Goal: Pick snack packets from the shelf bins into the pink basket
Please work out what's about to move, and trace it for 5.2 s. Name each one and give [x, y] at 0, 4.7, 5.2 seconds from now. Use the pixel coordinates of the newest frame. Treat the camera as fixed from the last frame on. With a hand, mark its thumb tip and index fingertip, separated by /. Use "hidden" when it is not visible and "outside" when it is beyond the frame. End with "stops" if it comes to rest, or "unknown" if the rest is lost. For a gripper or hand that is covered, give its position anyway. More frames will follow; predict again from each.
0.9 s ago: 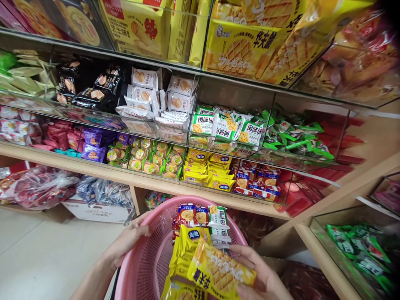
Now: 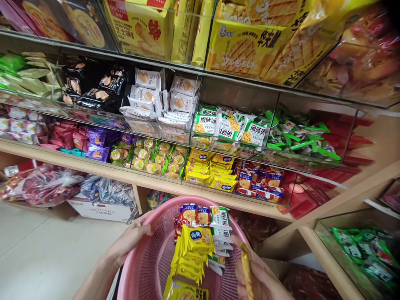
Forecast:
right hand: [249, 260]/[236, 238] outside outside

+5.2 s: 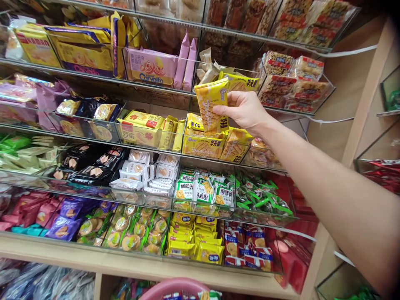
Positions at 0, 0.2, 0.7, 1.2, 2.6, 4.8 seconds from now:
yellow waffle packet: [212, 104] [221, 99] outside outside outside outside
right hand: [211, 110]/[212, 105] [218, 108]/[220, 102] outside unknown

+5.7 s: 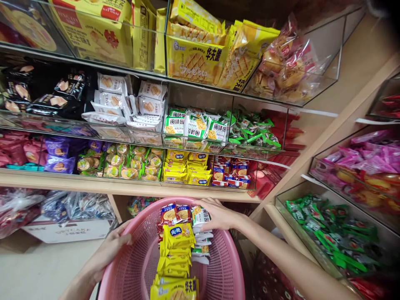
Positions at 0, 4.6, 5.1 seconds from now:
yellow waffle packet: [197, 17] [191, 11] hidden
right hand: [203, 232]/[191, 203] [192, 25]/[195, 13] outside

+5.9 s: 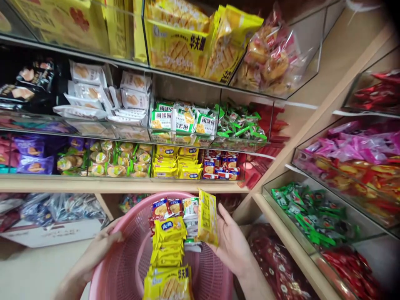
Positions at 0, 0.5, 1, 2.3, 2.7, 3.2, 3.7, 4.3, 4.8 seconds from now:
pink plastic basket: [162, 254] [163, 279] stops
yellow waffle packet: [208, 217] [202, 241] [176, 277] [160, 293] [163, 299] outside [178, 292] [164, 297] [165, 296]
right hand: [216, 206]/[201, 201] [217, 224]/[192, 220] outside/[170, 261] outside/[156, 273] outside/[153, 279] [176, 285]/[173, 283] [184, 288]/[185, 280] [171, 294]/[175, 279] [174, 299]/[177, 279]

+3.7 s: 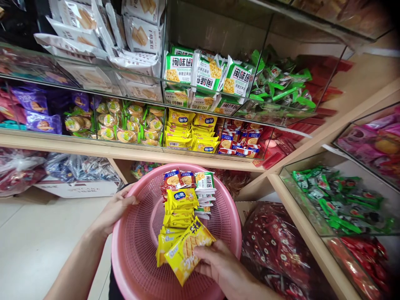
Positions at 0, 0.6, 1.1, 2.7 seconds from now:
yellow waffle packet: [189, 250] [176, 251] [177, 251] [176, 254]
right hand: [196, 248]/[196, 241] [183, 251]/[185, 238] [185, 254]/[187, 238] [188, 258]/[186, 238]

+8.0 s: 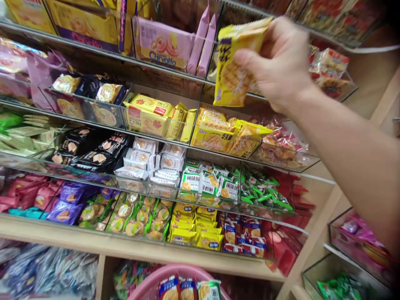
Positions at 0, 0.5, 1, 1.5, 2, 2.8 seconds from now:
yellow waffle packet: [239, 62] outside outside outside outside hidden
right hand: [233, 60]/[241, 49] outside/[217, 288] outside outside outside unknown

